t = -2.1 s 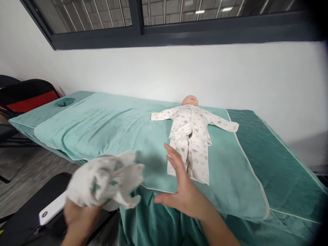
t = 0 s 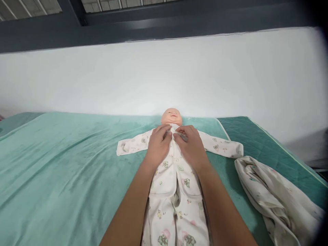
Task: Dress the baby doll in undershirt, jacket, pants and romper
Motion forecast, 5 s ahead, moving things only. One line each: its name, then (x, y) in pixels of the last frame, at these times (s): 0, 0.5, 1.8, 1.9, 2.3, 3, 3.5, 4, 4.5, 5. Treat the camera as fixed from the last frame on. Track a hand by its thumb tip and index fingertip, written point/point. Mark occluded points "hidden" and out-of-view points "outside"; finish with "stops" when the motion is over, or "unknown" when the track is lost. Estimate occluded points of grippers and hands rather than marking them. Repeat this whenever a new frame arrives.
white printed baby jacket: (175, 157) (171, 163) (169, 176) (168, 177) (162, 184) (166, 190) (169, 191) (168, 191) (168, 195) (167, 195)
left hand: (170, 132)/(174, 127) (170, 132)/(175, 128) (176, 143)/(178, 143) (177, 143)/(179, 144) (176, 146)/(179, 148) (179, 163)/(177, 165) (179, 163)/(177, 164) (178, 163)/(179, 159) (181, 165)/(180, 159) (170, 149)/(167, 151)
right hand: (177, 134)/(175, 132) (177, 134)/(173, 132) (185, 139)/(180, 145) (185, 139)/(182, 146) (191, 136)/(189, 146) (181, 162)/(186, 168) (182, 160)/(184, 165) (183, 159)/(187, 166) (180, 158)/(187, 167) (185, 155)/(189, 159)

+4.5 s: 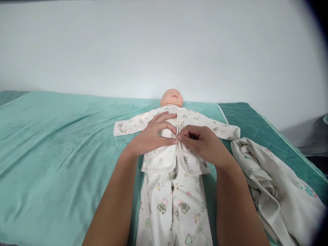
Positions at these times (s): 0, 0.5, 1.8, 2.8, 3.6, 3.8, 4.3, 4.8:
baby doll: (173, 138) (173, 138) (173, 138) (170, 127) (170, 134) (174, 136) (176, 137) (170, 135)
white printed baby jacket: (175, 139) (174, 139) (144, 145) (140, 140) (142, 141) (143, 140) (146, 141) (145, 143)
left hand: (179, 142)/(178, 137) (169, 126)/(165, 128) (150, 117)/(154, 112) (136, 116)/(141, 113) (135, 116)/(138, 114) (131, 117)/(135, 114) (131, 122)/(134, 117) (141, 119)/(143, 115)
right hand: (179, 135)/(185, 145) (184, 132)/(187, 137) (197, 120)/(193, 112) (185, 110)/(181, 106) (145, 124)/(144, 121) (151, 117)/(149, 116) (153, 116)/(151, 114) (175, 109)/(172, 106)

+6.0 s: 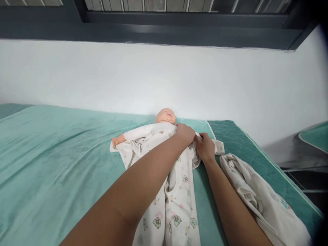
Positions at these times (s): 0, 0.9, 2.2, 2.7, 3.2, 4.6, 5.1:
baby doll: (164, 137) (157, 135) (160, 143) stops
white printed baby pants: (172, 198) (172, 198) (161, 198) (160, 207) (162, 224) (166, 229) (163, 200)
left hand: (187, 139)/(188, 137) (183, 131)/(186, 128) (152, 142)/(149, 136) (157, 145)/(148, 153) (147, 145)/(139, 159) (142, 184)/(141, 188) (149, 160)/(147, 163)
right hand: (197, 136)/(197, 135) (204, 135)/(203, 135) (164, 151)/(168, 134) (158, 160)/(165, 143) (178, 158)/(183, 167) (173, 179)/(180, 177) (172, 173)/(177, 159)

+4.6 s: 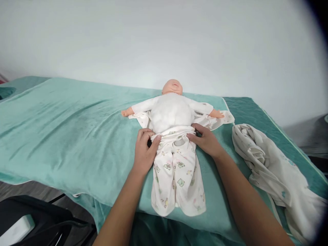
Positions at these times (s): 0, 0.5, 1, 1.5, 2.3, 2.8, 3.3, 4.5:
white printed baby pants: (177, 171) (175, 152) (175, 156) (171, 160) (170, 181) (164, 208) hidden hidden
left hand: (159, 136)/(157, 140) (164, 120)/(162, 122) (161, 140)/(161, 147) (158, 139)/(160, 144) (154, 177)/(140, 193) unknown
right hand: (186, 135)/(191, 136) (184, 132)/(189, 123) (189, 132)/(191, 132) (179, 179)/(183, 156) (190, 195)/(186, 178) unknown

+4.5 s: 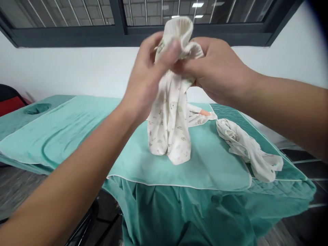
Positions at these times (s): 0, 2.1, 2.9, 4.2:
baby doll: (204, 113) (125, 109) (130, 109) (130, 109)
white printed baby jacket: (197, 118) (197, 118) (173, 106) (169, 119)
white printed baby pants: (172, 99) (152, 143) (170, 134) (168, 132)
left hand: (176, 45)/(173, 40) (120, 109)/(124, 116) (170, 129)/(170, 125) (168, 132)/(154, 119)
right hand: (173, 69)/(173, 63) (134, 99)/(140, 95) (179, 110)/(176, 112) (168, 133)/(161, 122)

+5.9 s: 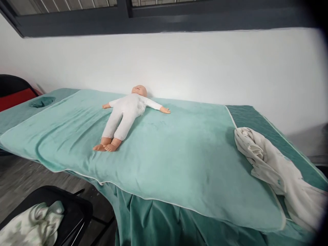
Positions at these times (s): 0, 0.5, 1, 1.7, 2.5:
white baby romper: (277, 172) (277, 172) (277, 172) (270, 158) (187, 155)

